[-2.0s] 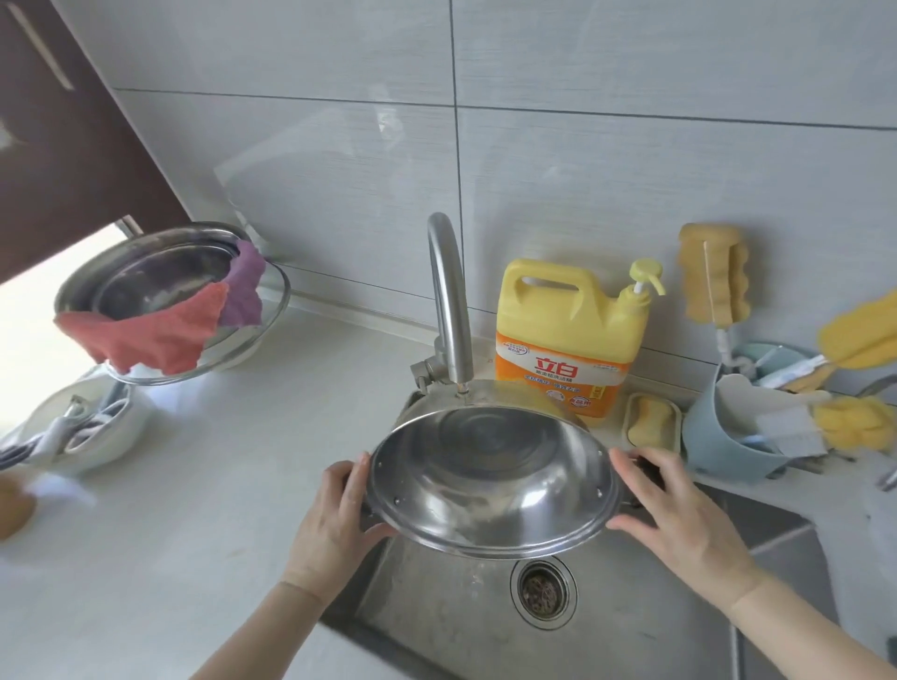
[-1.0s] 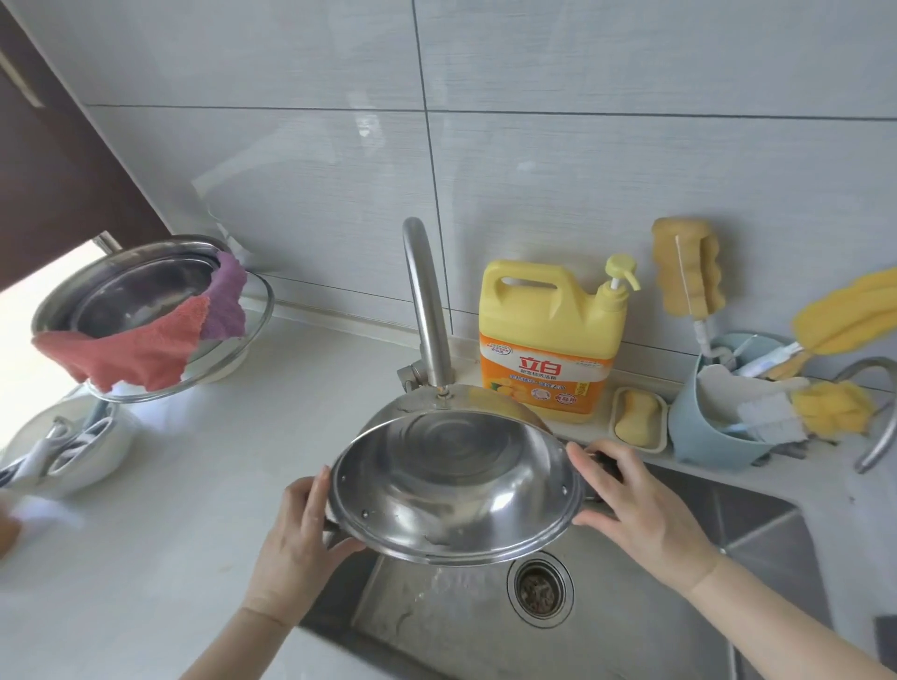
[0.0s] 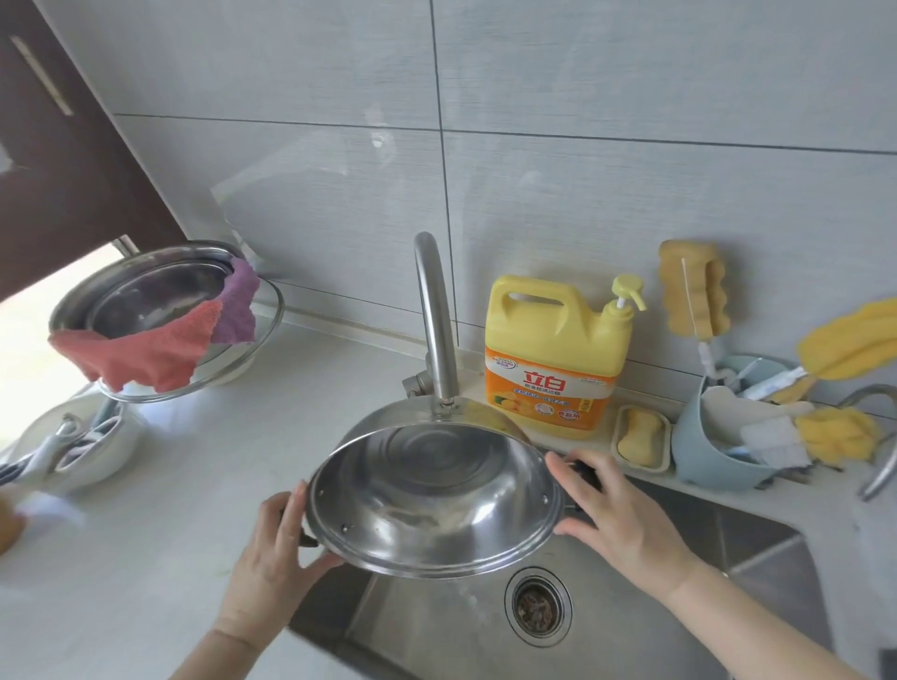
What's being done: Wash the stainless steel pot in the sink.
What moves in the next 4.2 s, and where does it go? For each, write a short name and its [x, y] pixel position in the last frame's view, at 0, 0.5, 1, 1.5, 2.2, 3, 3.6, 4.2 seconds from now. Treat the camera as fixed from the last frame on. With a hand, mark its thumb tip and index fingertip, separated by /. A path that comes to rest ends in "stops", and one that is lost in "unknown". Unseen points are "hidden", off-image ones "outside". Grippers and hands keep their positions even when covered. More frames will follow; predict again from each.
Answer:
stainless steel pot: [435, 491] [496, 487] [442, 498] [478, 515] [495, 506] [514, 494] [438, 500] [518, 563]
left hand: [346, 540]/[310, 473] [394, 556]/[369, 452] [352, 547]/[311, 471] [382, 571]/[345, 475] [391, 557]/[358, 469] [409, 540]/[375, 456] [342, 554]/[308, 468] [400, 589]/[422, 466]
right hand: [559, 544]/[546, 439] [614, 558]/[612, 439] [563, 553]/[553, 444] [604, 590]/[599, 469] [625, 583]/[618, 457] [615, 547]/[626, 445] [564, 565]/[549, 445] [644, 594]/[591, 467]

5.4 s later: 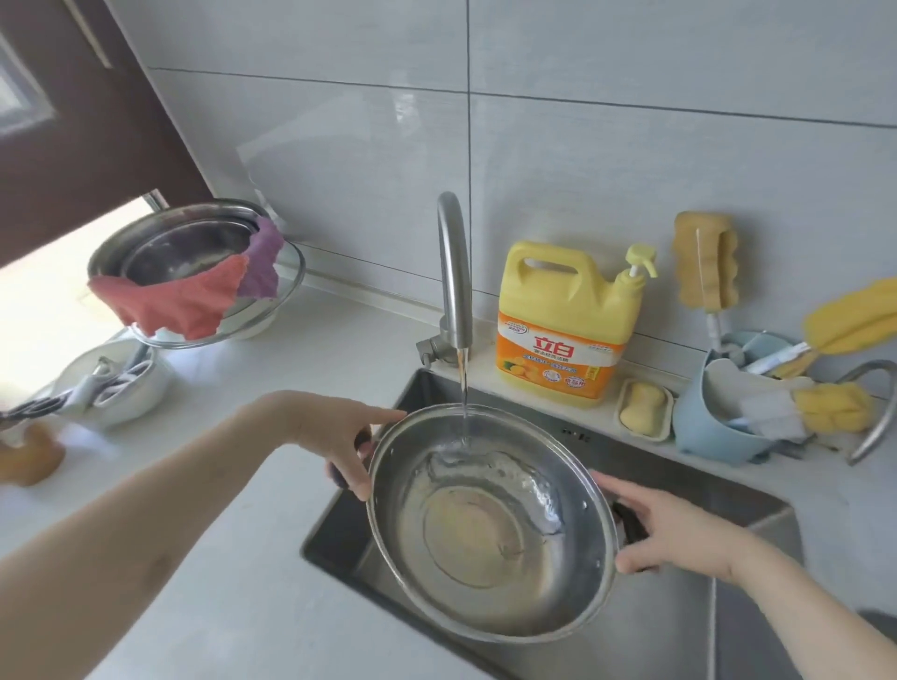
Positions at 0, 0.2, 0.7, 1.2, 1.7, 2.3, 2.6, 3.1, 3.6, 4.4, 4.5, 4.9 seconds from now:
stainless steel pot: [491, 522] [478, 488] [537, 451] [583, 418] [610, 467] [587, 579] [565, 591] stops
left hand: [368, 495]/[425, 422] [370, 481]/[414, 374] [426, 492]/[409, 401] [412, 434]/[365, 391] [451, 476]/[420, 403] [491, 573]/[517, 483] [473, 580]/[504, 498] [481, 584]/[510, 505] [478, 568]/[472, 521] [451, 341]/[440, 349] [455, 374]/[437, 370] [484, 608]/[492, 507]
right hand: [623, 577]/[580, 471] [573, 570]/[585, 451] [658, 543]/[678, 419] [765, 523]/[876, 482] [765, 588]/[866, 510] [676, 646]/[683, 538] [648, 643]/[652, 549] [652, 646]/[656, 551] [646, 666]/[653, 563] stops

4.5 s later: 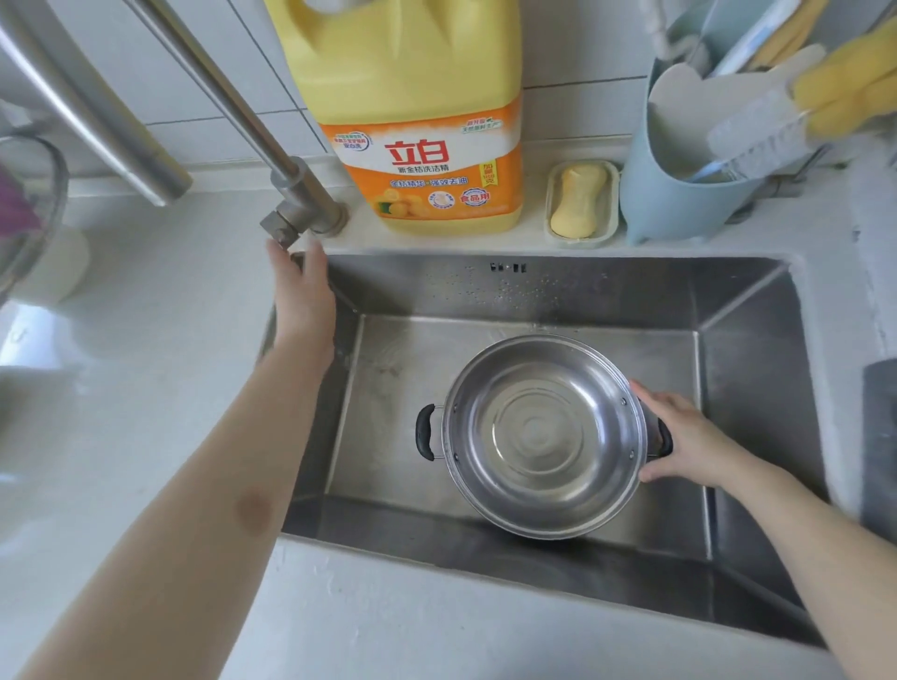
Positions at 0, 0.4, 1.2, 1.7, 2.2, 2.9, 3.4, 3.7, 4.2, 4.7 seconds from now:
stainless steel pot: [544, 436] [542, 436] [529, 371] hidden hidden hidden hidden hidden hidden hidden
left hand: [312, 247]/[296, 249] [458, 484]/[442, 381] [395, 435]/[294, 339] unknown
right hand: [637, 482]/[632, 381] [637, 479]/[632, 379] [711, 456]/[767, 336] unknown

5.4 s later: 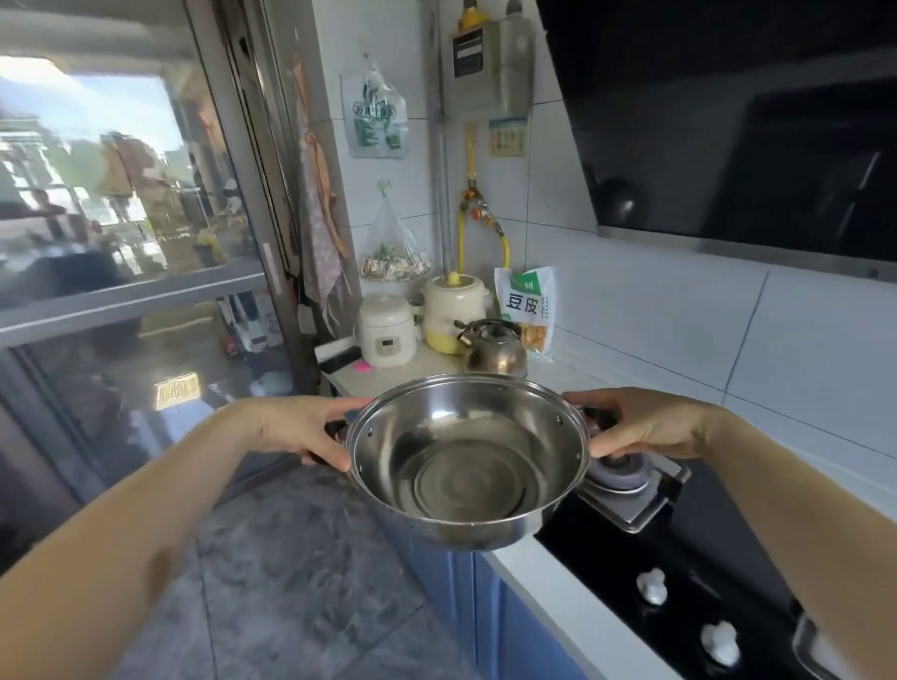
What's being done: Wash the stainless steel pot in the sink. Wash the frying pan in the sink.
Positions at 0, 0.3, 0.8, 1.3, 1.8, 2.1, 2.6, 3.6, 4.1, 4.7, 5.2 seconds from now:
stainless steel pot: [467, 460] [461, 383] [473, 376] [477, 396] [475, 403] [476, 403] [476, 403] hidden hidden hidden hidden
left hand: [347, 475]/[390, 410] [384, 402]/[405, 350] [418, 383]/[438, 342] [425, 400]/[449, 363] [424, 402]/[444, 376] [429, 324]/[402, 311] [513, 290]/[489, 274] unknown
right hand: [583, 461]/[553, 404] [539, 384]/[521, 348] [526, 394]/[522, 354] [523, 419]/[531, 386] [515, 423]/[535, 406] [546, 363]/[578, 355] [709, 387]/[787, 403] unknown

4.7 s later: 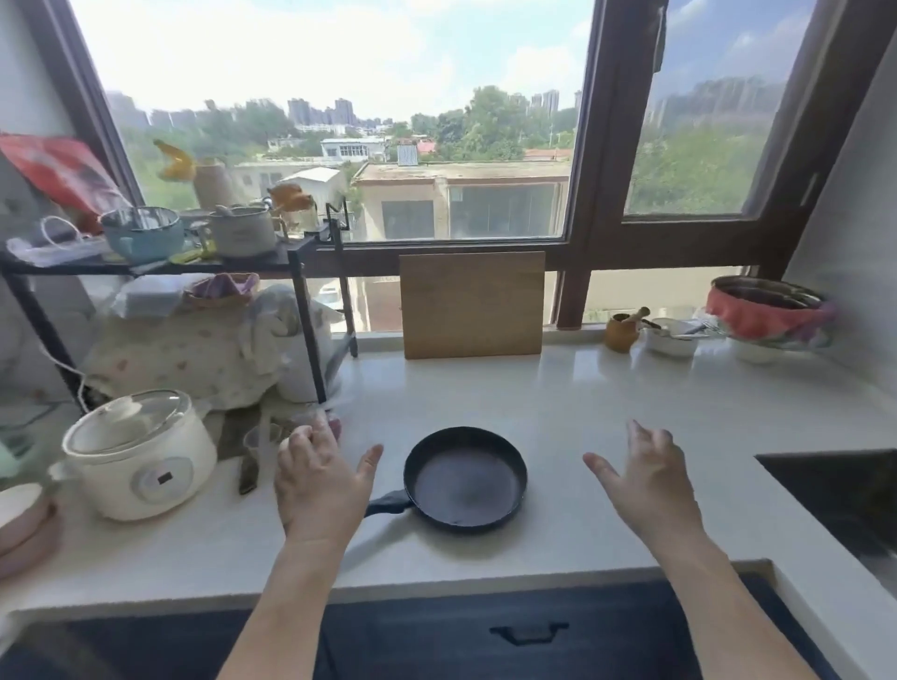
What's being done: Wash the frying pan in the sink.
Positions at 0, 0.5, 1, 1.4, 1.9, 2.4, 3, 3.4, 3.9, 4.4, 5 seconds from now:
black frying pan: [465, 480] [465, 480] [467, 478] [475, 472] [652, 446] outside outside outside outside outside outside
left hand: [373, 437]/[309, 405] [438, 464]/[401, 424] [433, 514]/[413, 438] [440, 506]/[433, 426] [598, 455]/[625, 390] outside outside [852, 586]/outside [858, 595]/[872, 556] outside [896, 508]/[888, 489]
right hand: [589, 454]/[632, 429] [518, 461]/[536, 425] [520, 496]/[506, 436] [530, 497]/[507, 439] [693, 498]/[725, 442] outside outside outside outside outside outside

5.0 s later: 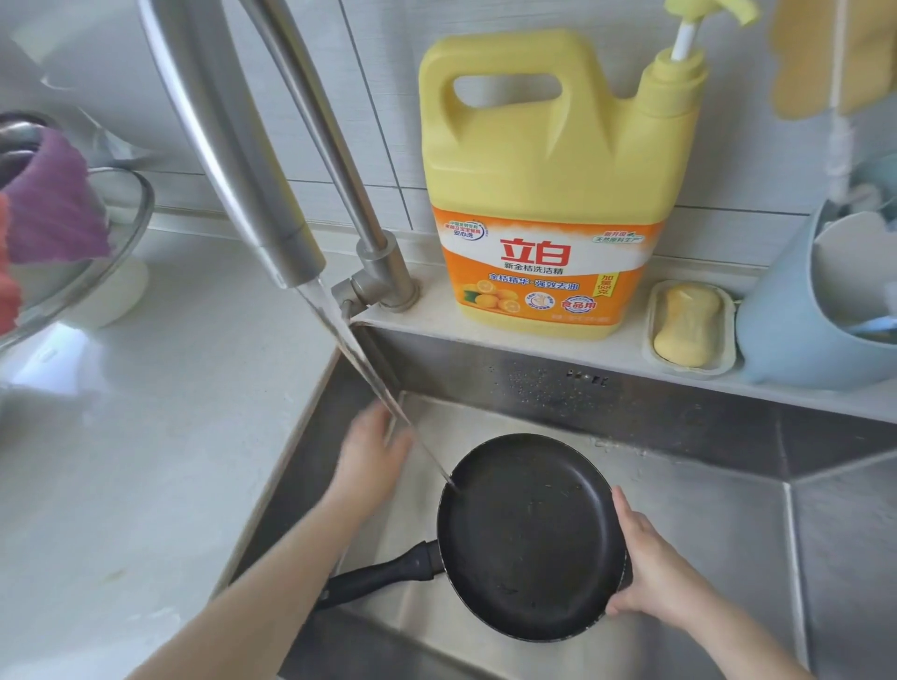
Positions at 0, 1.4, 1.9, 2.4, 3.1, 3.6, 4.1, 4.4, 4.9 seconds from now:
black frying pan: [533, 537] [452, 542] [446, 440] [412, 551] [499, 422] [546, 416] [530, 531] [433, 575] [522, 475]
left hand: [414, 428]/[391, 392] [296, 604]/[370, 438] [331, 585]/[308, 369] [229, 625]/[305, 426] [410, 509]/[267, 391] [434, 503]/[310, 369] [366, 604]/[411, 435] [263, 626]/[330, 440] [402, 616]/[382, 411]
right hand: [600, 611]/[618, 481] [568, 679]/[546, 506] [614, 590]/[601, 263] outside/[533, 473] [631, 539]/[705, 353] [675, 556]/[791, 353] [697, 676]/[642, 434] outside/[523, 533] [720, 612]/[642, 294]

